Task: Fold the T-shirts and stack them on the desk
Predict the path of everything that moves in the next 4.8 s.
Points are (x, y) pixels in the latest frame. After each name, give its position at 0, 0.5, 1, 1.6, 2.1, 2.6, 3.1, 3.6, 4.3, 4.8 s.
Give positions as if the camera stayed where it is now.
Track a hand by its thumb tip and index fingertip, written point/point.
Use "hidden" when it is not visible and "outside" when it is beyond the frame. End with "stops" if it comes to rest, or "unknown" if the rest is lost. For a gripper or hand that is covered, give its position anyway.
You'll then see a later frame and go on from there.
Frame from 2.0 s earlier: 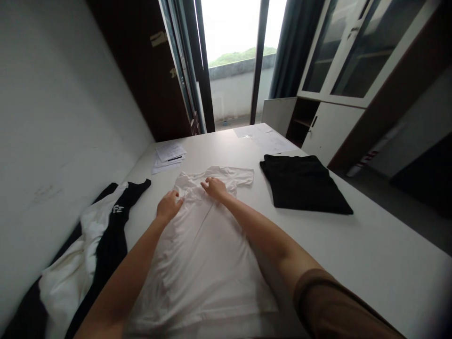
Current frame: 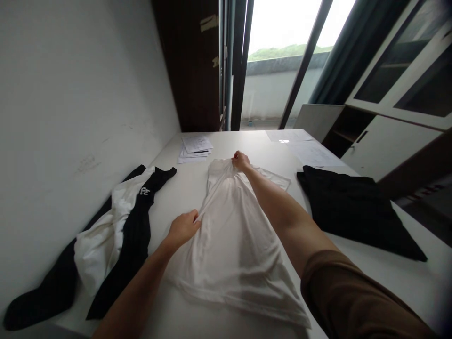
white T-shirt: (233, 229) (238, 231) (246, 229) (242, 228) (239, 226) (246, 223) (245, 230) (243, 234) (241, 226) (236, 226)
left hand: (197, 221)/(196, 221) (206, 232)/(203, 231) (246, 282)/(246, 260) (239, 256)/(237, 258) (254, 284)/(252, 277) (251, 259)/(256, 247) (249, 193)/(247, 183) (247, 191)/(247, 185) (287, 288)/(290, 281) (276, 299)/(273, 300)
right hand: (233, 159)/(234, 158) (227, 177)/(227, 174) (225, 181)/(224, 176) (213, 182)/(212, 178) (219, 175)/(220, 170) (280, 179)/(288, 175) (288, 176)/(288, 176) unknown

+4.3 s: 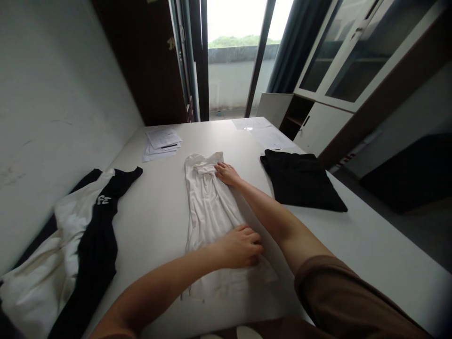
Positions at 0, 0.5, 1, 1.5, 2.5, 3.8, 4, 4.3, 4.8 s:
white T-shirt: (216, 217) (210, 218) (209, 218) (208, 218) (213, 221) (213, 217) (214, 217) (216, 226) (214, 230)
left hand: (258, 262)/(260, 256) (247, 279)/(245, 279) (239, 290)/(239, 283) (235, 281)/(234, 279) (245, 310)/(246, 308) (198, 270)/(219, 248) (204, 265)/(219, 254) (211, 282)/(213, 286) (192, 213)/(202, 214)
right hand: (216, 174)/(214, 167) (215, 173)/(215, 167) (209, 172)/(213, 164) (211, 171)/(213, 166) (215, 169)/(216, 164) (235, 274)/(215, 261) (230, 269)/(217, 259) (235, 278)/(227, 277) (227, 209)/(221, 215)

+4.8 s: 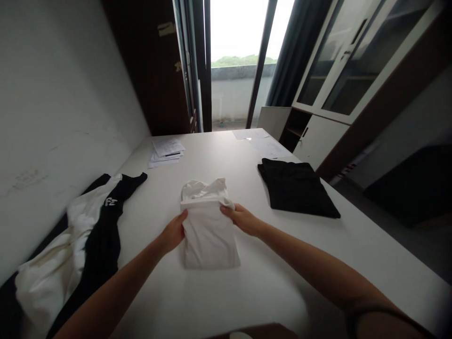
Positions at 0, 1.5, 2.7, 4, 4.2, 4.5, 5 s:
white T-shirt: (209, 228) (210, 212) (203, 205) (283, 177) (295, 188) (288, 188) (288, 187)
left hand: (190, 212)/(199, 214) (204, 197)/(201, 188) (229, 218)/(228, 204) (228, 211)/(232, 205) stops
right hand: (221, 208)/(217, 215) (209, 191)/(208, 183) (214, 188)/(219, 186) (278, 151)/(279, 149) (302, 160)/(306, 159) (300, 170)/(311, 166) unknown

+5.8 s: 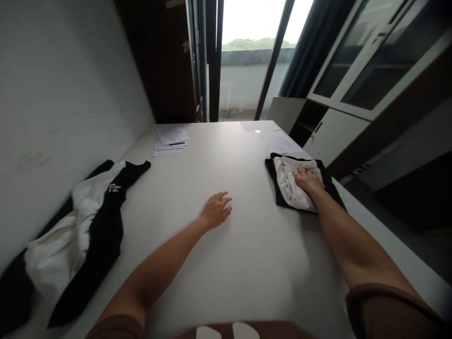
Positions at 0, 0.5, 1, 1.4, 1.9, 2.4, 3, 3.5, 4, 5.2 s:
white T-shirt: (295, 184) (305, 186) stops
black T-shirt with white lettering: (105, 231) (105, 230) (164, 225) (200, 209) (211, 216) (210, 216) (210, 216) (210, 218) (212, 223) (212, 223)
left hand: (229, 209)/(231, 200) (129, 192)/(121, 187) (185, 177)/(186, 181) (206, 181)/(204, 176) (211, 181)/(208, 179) (204, 181)/(201, 179) (201, 182)/(199, 178) (198, 179)/(195, 176) (203, 181)/(202, 181) (203, 179)/(206, 178)
right hand: (293, 175)/(297, 171) (273, 182)/(271, 176) (222, 193)/(220, 193) (219, 176)/(222, 176) (226, 176)/(223, 174) (221, 178)/(218, 176) (224, 178)/(222, 174) (221, 179)/(216, 176) (210, 180)/(208, 178) (219, 172)/(220, 174)

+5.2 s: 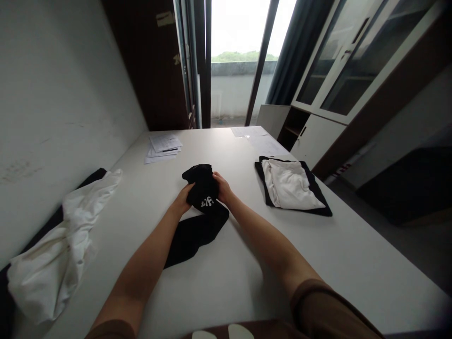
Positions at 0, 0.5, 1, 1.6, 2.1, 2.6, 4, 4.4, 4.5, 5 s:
left hand: (197, 183)/(200, 182) (193, 184)/(197, 183) (189, 180)/(190, 178) (193, 180)/(198, 180) (182, 176)/(188, 177) (183, 179)/(181, 180) (193, 181)/(196, 178) unknown
right hand: (212, 176)/(213, 178) (209, 179)/(209, 176) (204, 184)/(205, 183) (214, 177)/(217, 178) (224, 170)/(226, 172) (228, 172)/(229, 173) (207, 180)/(206, 185) (204, 181)/(201, 183) (202, 182)/(202, 187) (221, 173)/(221, 180)

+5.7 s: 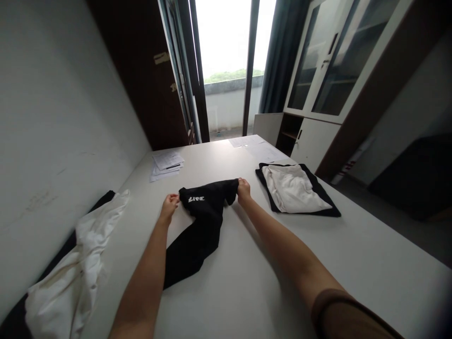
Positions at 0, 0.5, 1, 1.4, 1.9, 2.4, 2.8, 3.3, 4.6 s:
black T-shirt with white lettering: (203, 228) (201, 229) (201, 218) (199, 215) (198, 209) (224, 220) (226, 224) (216, 224) (217, 225)
left hand: (180, 194)/(177, 195) (194, 213)/(189, 211) (157, 196)/(155, 199) (168, 197)/(164, 197) (229, 235)/(224, 224) (226, 205)/(226, 215) (212, 212)/(205, 213) (186, 207)/(185, 196) (187, 204)/(183, 199)
right hand: (238, 176)/(238, 181) (218, 197)/(224, 189) (237, 187)/(235, 184) (229, 186)/(227, 182) (216, 199)/(215, 193) (220, 190)/(218, 193) (229, 187)/(233, 189) (221, 192)/(221, 187) (222, 190)/(221, 184)

